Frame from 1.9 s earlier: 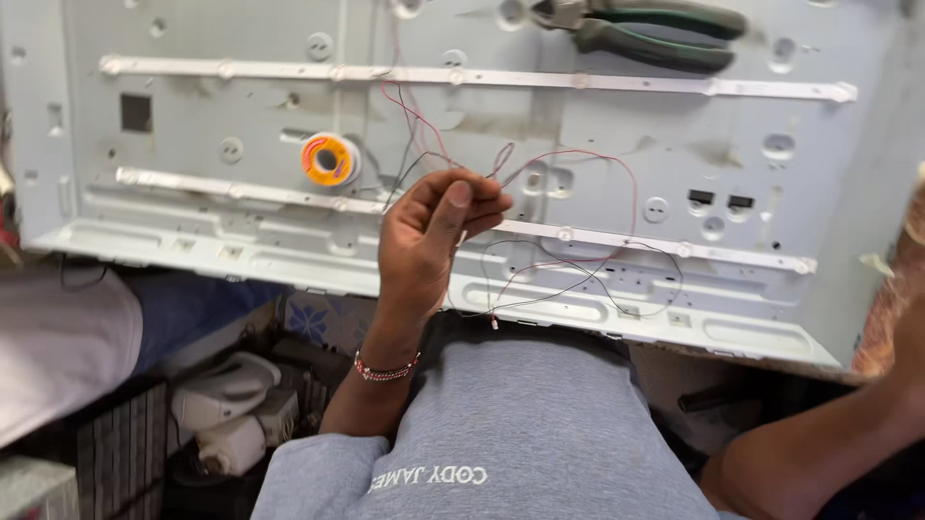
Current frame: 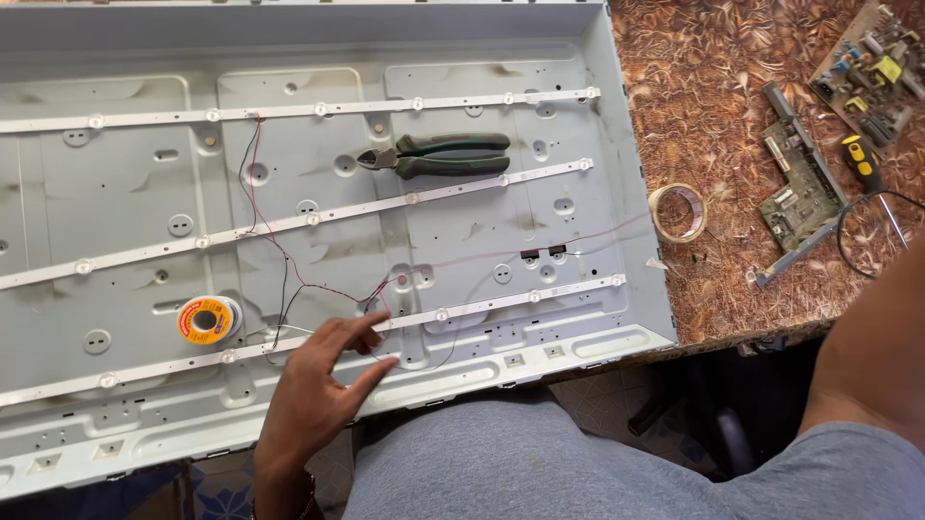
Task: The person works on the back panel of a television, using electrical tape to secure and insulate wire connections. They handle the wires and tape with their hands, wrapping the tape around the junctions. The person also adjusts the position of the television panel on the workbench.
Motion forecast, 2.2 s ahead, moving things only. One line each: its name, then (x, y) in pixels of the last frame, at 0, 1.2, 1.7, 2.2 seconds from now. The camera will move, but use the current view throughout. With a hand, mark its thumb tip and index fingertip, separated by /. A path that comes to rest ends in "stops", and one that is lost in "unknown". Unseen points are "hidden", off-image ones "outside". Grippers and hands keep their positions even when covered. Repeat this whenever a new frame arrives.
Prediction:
red and black wires: (384, 286) (371, 247) stops
left hand: (396, 365)/(390, 310) (365, 335)/(365, 307) (399, 427)/(400, 394) (377, 406)/(384, 405)
right hand: (832, 35)/(831, 13) (592, 103)/(600, 85) (580, 98)/(598, 99) (580, 100)/(623, 57)

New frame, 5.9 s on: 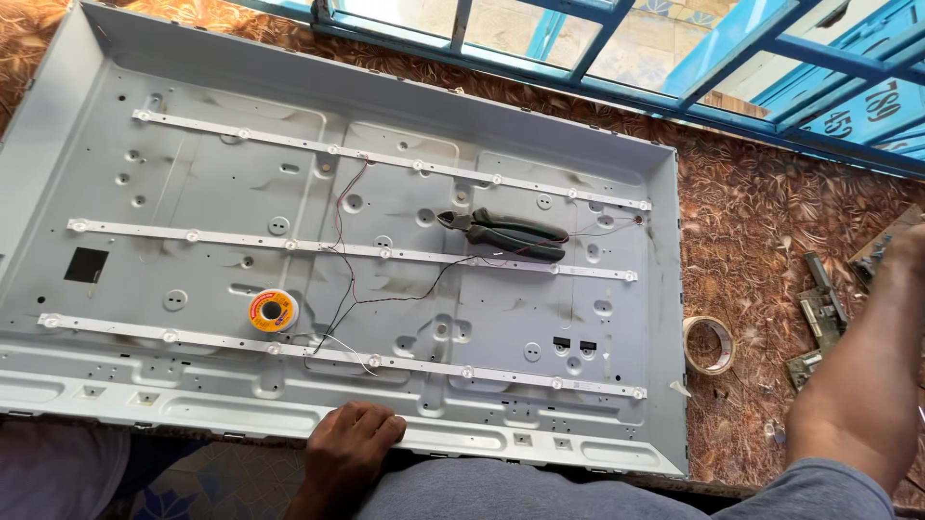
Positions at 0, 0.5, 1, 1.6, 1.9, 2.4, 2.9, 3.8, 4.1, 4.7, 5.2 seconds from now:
green-handled cutting pliers: (503, 233) (503, 233) (503, 233) (503, 233) (503, 233) (494, 231) (734, 167) (745, 248) stops
left hand: (382, 414)/(394, 426) (382, 412)/(396, 428) (391, 411)/(402, 426) (397, 411)/(404, 426) (396, 410)/(404, 427) (386, 422)/(403, 434) (382, 433)/(404, 433) (384, 424)/(406, 432) (381, 430)/(404, 434) (387, 428)/(394, 429) (311, 451)/(292, 430)

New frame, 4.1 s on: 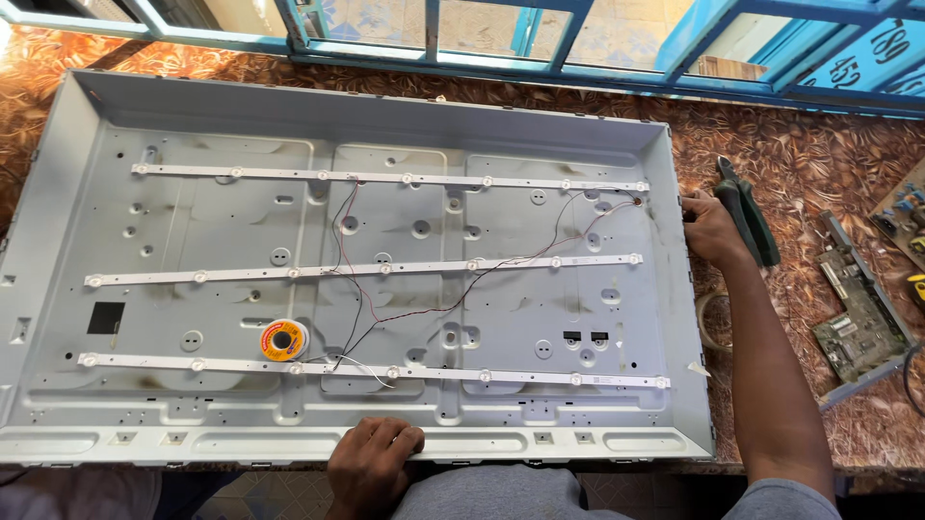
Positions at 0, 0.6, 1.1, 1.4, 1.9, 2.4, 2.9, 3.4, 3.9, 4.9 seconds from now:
solder spool with orange label: (285, 339) (285, 339) (285, 339) (285, 339) (259, 340) (323, 418) (345, 375) (399, 413) (755, 357) (744, 377)
left hand: (393, 444)/(415, 445) (398, 440)/(404, 441) (323, 473)/(304, 455) (205, 387)/(181, 362) (249, 360)/(224, 318) (284, 437)/(308, 386) (343, 399)/(326, 361) (408, 432)/(401, 366) (283, 392)/(285, 359) (235, 403)/(214, 346)
right hand: (664, 227)/(661, 199) (687, 182)/(678, 170) (466, 396)/(448, 359) (435, 392)/(428, 358) (354, 363)/(347, 351) (415, 322)/(420, 322) (373, 431)/(372, 423) (397, 446)/(411, 388) (720, 357)/(763, 351) (528, 270)/(529, 264)

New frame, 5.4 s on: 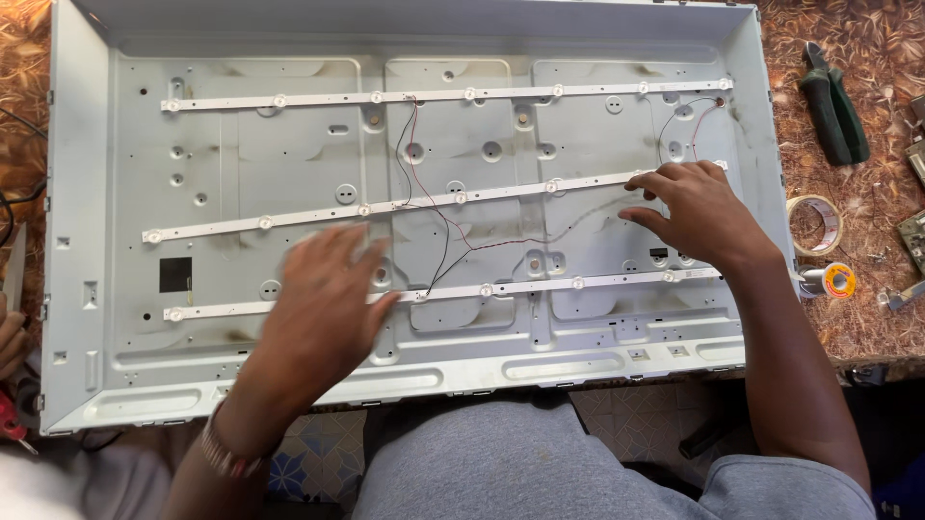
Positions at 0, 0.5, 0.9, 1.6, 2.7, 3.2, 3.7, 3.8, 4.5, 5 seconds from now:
white LED strip: (470, 94) (470, 94) (470, 94) (470, 94) (470, 94) (470, 94) (470, 94) (470, 94) (472, 113) (460, 113)
white LED strip: (461, 196) (440, 205) (429, 199) (425, 188) (442, 205) (435, 205) (438, 209) (413, 211) (439, 202) (439, 202)
left hand: (404, 296)/(393, 243) (528, 203)/(531, 186) (513, 195)/(514, 180) (496, 173)/(495, 171) (523, 188)/(522, 188) (516, 219)/(514, 178) (270, 240)/(213, 208) (274, 265)/(214, 229) (250, 170)/(237, 124) (242, 133)/(245, 123)
right hand: (624, 215)/(630, 190) (706, 208)/(706, 180) (690, 172)/(656, 139) (679, 159)/(685, 150) (726, 164)/(766, 125) (705, 181)/(700, 162) (686, 192)/(684, 173) (680, 191)/(679, 173) (698, 133)/(702, 113) (707, 85)/(706, 75)

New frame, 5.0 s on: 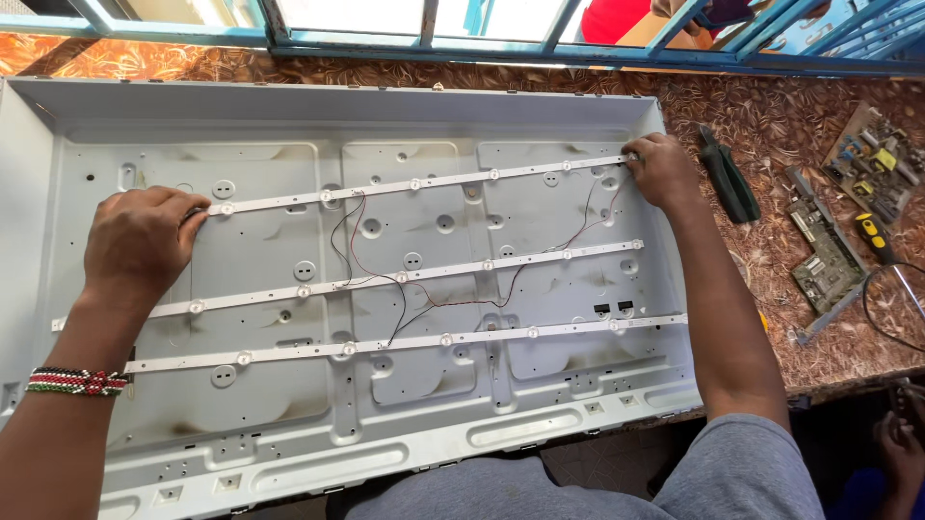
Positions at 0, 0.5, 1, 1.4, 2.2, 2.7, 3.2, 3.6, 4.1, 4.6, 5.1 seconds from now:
white LED strip: (415, 183) (411, 163) (410, 162) (416, 160) (406, 158) stops
white LED strip: (402, 276) (402, 276) (402, 276) (402, 276) (402, 276) (405, 258) (413, 255) (413, 254) (410, 255) (420, 256) (412, 256)
left hand: (198, 213)/(202, 203) (187, 172)/(183, 167) (133, 205)/(86, 176) (160, 231)/(94, 192) (182, 210)/(116, 165) (236, 316)/(172, 267) (233, 314)/(155, 272) (206, 308)/(123, 266) (184, 329)/(78, 283) (177, 330)/(75, 286) (168, 362)/(74, 314)
right hand: (627, 159)/(625, 150) (623, 163)/(622, 152) (629, 160)/(630, 148) (625, 166)/(620, 153) (618, 189)/(631, 159) (631, 257)/(637, 223) (653, 257)/(659, 229) (644, 245)/(643, 233) (643, 241)/(645, 222) (649, 238)/(645, 227) (640, 271)/(646, 249)

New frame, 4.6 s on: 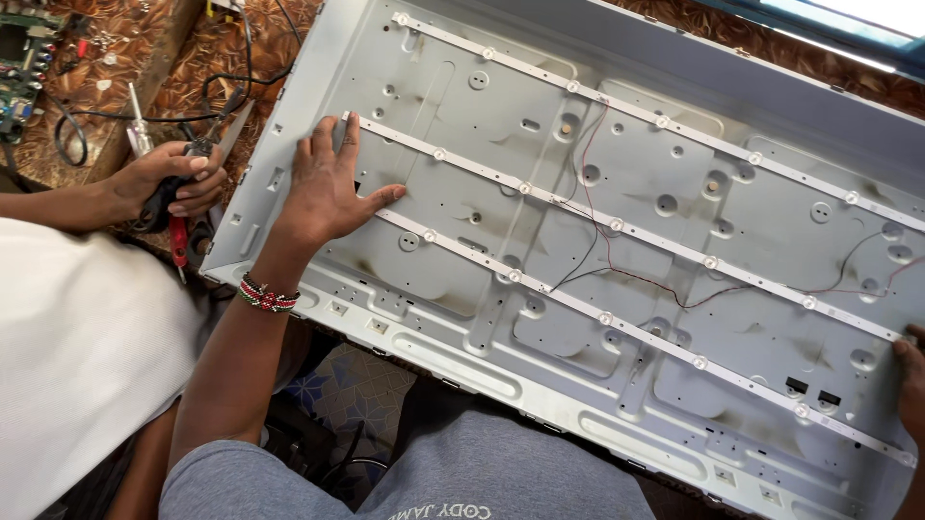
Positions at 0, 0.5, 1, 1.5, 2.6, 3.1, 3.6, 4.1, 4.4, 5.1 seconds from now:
white LED strip: (606, 319) (606, 319) (592, 321) (608, 312) (604, 331) (568, 328) (565, 326) (562, 324) (562, 318) (578, 314)
left hand: (401, 187)/(350, 115) (393, 209)/(346, 137) (392, 266)/(365, 205) (336, 202)/(335, 184) (348, 240)/(349, 210) unknown
right hand: (902, 338)/(903, 323) (894, 372)/(921, 351) (825, 419)/(830, 404) (845, 422)/(848, 407) (879, 439)/(894, 414) (866, 437)/(891, 415) (899, 388)/(908, 369) (911, 338)/(907, 320) (913, 339)/(919, 312) (713, 321)/(732, 288)

